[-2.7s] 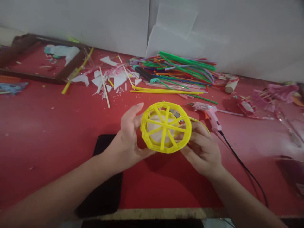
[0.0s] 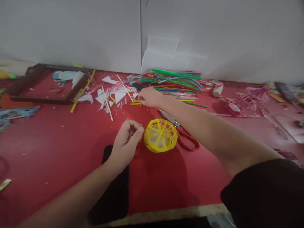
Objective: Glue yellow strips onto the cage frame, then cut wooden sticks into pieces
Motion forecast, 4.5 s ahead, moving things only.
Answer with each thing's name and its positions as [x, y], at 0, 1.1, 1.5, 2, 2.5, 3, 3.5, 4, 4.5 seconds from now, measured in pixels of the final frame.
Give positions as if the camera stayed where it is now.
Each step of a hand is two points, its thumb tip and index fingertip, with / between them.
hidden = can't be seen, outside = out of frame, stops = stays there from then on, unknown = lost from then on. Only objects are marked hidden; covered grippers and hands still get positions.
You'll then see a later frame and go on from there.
yellow pipe-cleaner cage frame: [161, 136] [161, 133] [163, 123] [170, 117] [170, 118] [166, 113] [165, 115] [160, 127] [165, 141]
yellow pipe cleaner: [164, 103] [192, 134] [190, 130] [191, 104] [198, 106] [194, 121] [195, 133] [203, 159] hidden
left hand: [142, 127]/[140, 131] [155, 119]/[160, 117] [163, 110]/[165, 108] [167, 108]/[173, 102] [170, 107]/[170, 105] [166, 104]/[163, 92] [165, 103]/[166, 92] [159, 113]/[159, 112] [159, 123]/[161, 123]
right hand: [141, 100]/[140, 101] [168, 119]/[165, 119] [172, 110]/[169, 111] [180, 104]/[175, 106] [182, 105]/[179, 107] [185, 104]/[185, 103] [183, 109]/[182, 106] [177, 129]/[170, 125] [177, 125]/[168, 125]

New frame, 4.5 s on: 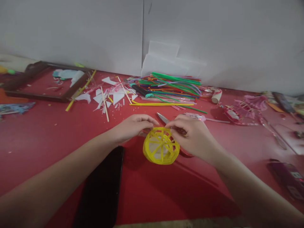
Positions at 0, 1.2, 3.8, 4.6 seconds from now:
yellow pipe-cleaner cage frame: [161, 146] [167, 133] [158, 143] [159, 145]
pink hot glue gun: [196, 117] hidden [223, 120] [199, 137]
yellow pipe cleaner: hidden [213, 170] [179, 106] [179, 106]
left hand: [156, 126]/[158, 126] [162, 122]/[160, 119] [158, 158]/[158, 130] [157, 155]/[160, 130]
right hand: [174, 129]/[165, 129] [178, 124]/[182, 123] [208, 126]/[214, 121] [191, 137]/[190, 133]

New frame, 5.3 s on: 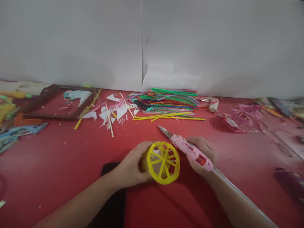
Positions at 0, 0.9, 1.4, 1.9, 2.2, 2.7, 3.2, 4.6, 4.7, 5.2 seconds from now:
yellow pipe-cleaner cage frame: [162, 163] [165, 167] [164, 165] [165, 166] [165, 166] [164, 164] [163, 163] [169, 170] [169, 171] [169, 168]
pink hot glue gun: [191, 152] [189, 165] [190, 165] [192, 163] [192, 163] [194, 161] [195, 160] [197, 134] stops
left hand: [160, 176]/[160, 147] [162, 182]/[162, 149] [161, 179]/[161, 149] [161, 179]/[162, 149] [162, 178]/[162, 149] [161, 176]/[160, 148] [161, 176]/[158, 147] [160, 187]/[161, 147] [158, 187]/[161, 146] [156, 178]/[161, 144]
right hand: [186, 150]/[185, 145] [188, 163]/[186, 159] [190, 161]/[187, 160] [193, 161]/[190, 159] [193, 161]/[191, 159] [194, 160]/[193, 158] [195, 159]/[194, 157] unknown

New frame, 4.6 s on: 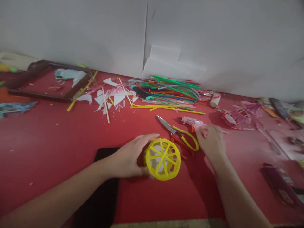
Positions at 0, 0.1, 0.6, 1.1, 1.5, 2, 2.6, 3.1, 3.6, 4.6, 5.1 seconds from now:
yellow pipe-cleaner cage frame: [163, 159] [163, 160] [163, 157] [163, 155] [162, 155] [163, 161] [161, 160] [163, 163] [165, 164] stops
yellow pipe cleaner: [162, 106] [162, 106] [159, 108] [169, 78] [174, 124] [181, 130] [176, 133] [178, 145] [160, 145] [172, 150] [172, 151]
left hand: [153, 174]/[157, 136] [151, 173]/[157, 135] [149, 166]/[157, 134] [147, 161]/[156, 134] [145, 153]/[155, 141] [149, 146]/[152, 144] [149, 145]/[151, 143] [151, 152]/[154, 134] [152, 159]/[156, 139] [154, 162]/[157, 145] [154, 164]/[158, 150]

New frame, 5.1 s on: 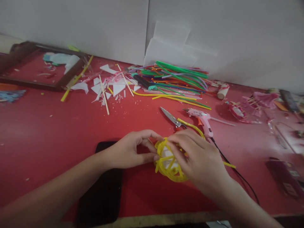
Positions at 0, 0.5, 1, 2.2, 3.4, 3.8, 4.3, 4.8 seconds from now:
yellow pipe-cleaner cage frame: [171, 160] [173, 159] [170, 167] [170, 168] [168, 167] [167, 165] stops
yellow pipe cleaner: [183, 147] [191, 149] [185, 147] [184, 147] [182, 146] [180, 145] [180, 145] [181, 139]
left hand: [160, 159]/[163, 144] [162, 157]/[162, 148] [158, 150]/[161, 147] [162, 161]/[158, 157] [158, 156]/[158, 152] [159, 158]/[155, 152] [161, 155]/[156, 151] [157, 156]/[156, 152]
right hand: [173, 143]/[168, 147] [175, 142]/[170, 138] [168, 149]/[161, 145] [169, 152]/[161, 148] [169, 148]/[162, 142] [168, 148]/[161, 142] [168, 146]/[162, 138] [165, 154]/[162, 157]

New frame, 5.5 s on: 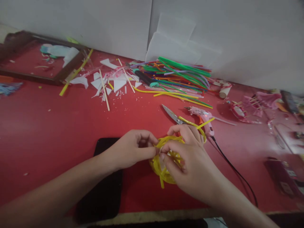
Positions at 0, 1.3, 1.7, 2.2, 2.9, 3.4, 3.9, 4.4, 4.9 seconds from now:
yellow pipe-cleaner cage frame: [168, 160] [170, 154] stops
pink hot glue gun: [203, 115] [203, 115] [203, 115] [203, 115] [207, 147] [197, 152] [196, 151] [199, 148] [202, 147]
yellow pipe cleaner: [181, 137] [189, 162] [184, 184] [190, 181] [188, 176] stops
left hand: [159, 154]/[157, 149] [159, 150]/[155, 146] [157, 149]/[155, 145] [157, 148]/[155, 145] [159, 148]/[153, 142] [159, 148]/[152, 143] [159, 148]/[152, 143] [160, 147]/[152, 143] [159, 146]/[156, 140]
right hand: [167, 153]/[163, 156] [179, 156]/[172, 158] [184, 179]/[175, 171] [205, 124]/[208, 127] [200, 152]/[195, 146] [196, 157]/[191, 150] [195, 156]/[191, 151] [197, 152]/[196, 150] [198, 152]/[197, 148]

